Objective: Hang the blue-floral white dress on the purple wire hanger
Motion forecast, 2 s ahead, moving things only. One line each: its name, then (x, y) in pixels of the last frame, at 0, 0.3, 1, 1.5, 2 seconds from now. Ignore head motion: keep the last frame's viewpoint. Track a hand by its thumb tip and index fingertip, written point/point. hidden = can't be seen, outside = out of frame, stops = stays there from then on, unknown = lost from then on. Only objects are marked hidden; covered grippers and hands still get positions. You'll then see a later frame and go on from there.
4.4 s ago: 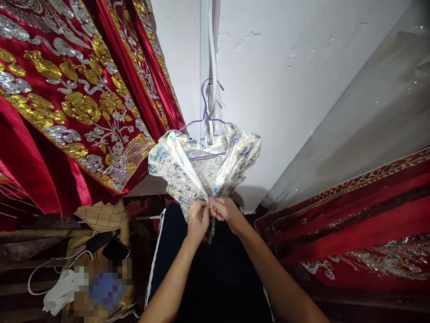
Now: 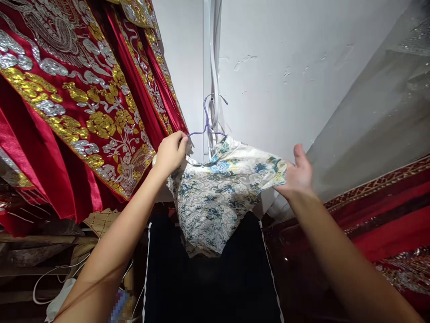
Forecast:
blue-floral white dress: (216, 191) (214, 204) (202, 192) (216, 193) (203, 191)
purple wire hanger: (208, 135) (190, 147) (248, 127) (219, 136) (219, 136)
left hand: (187, 139)/(187, 143) (197, 142)/(194, 140) (178, 152)/(189, 145) (191, 207)/(187, 200) (188, 215)/(175, 207)
right hand: (293, 140)/(257, 151) (270, 148)/(230, 165) (238, 168)/(261, 128) (233, 190)/(235, 157) (211, 216)/(213, 229)

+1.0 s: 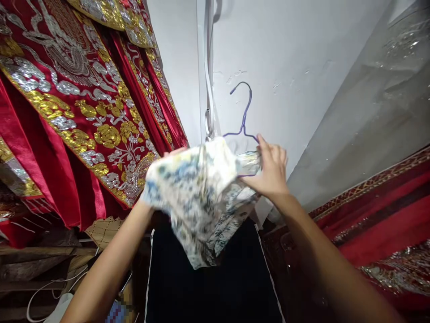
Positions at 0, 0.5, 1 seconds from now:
blue-floral white dress: (202, 197) (216, 198) (203, 197)
purple wire hanger: (243, 135) (216, 144) (216, 144)
left hand: (178, 160)/(188, 153) (191, 213)/(187, 206) (189, 221)/(176, 213)
right hand: (236, 174)/(255, 136) (231, 195)/(232, 164) (212, 221)/(213, 235)

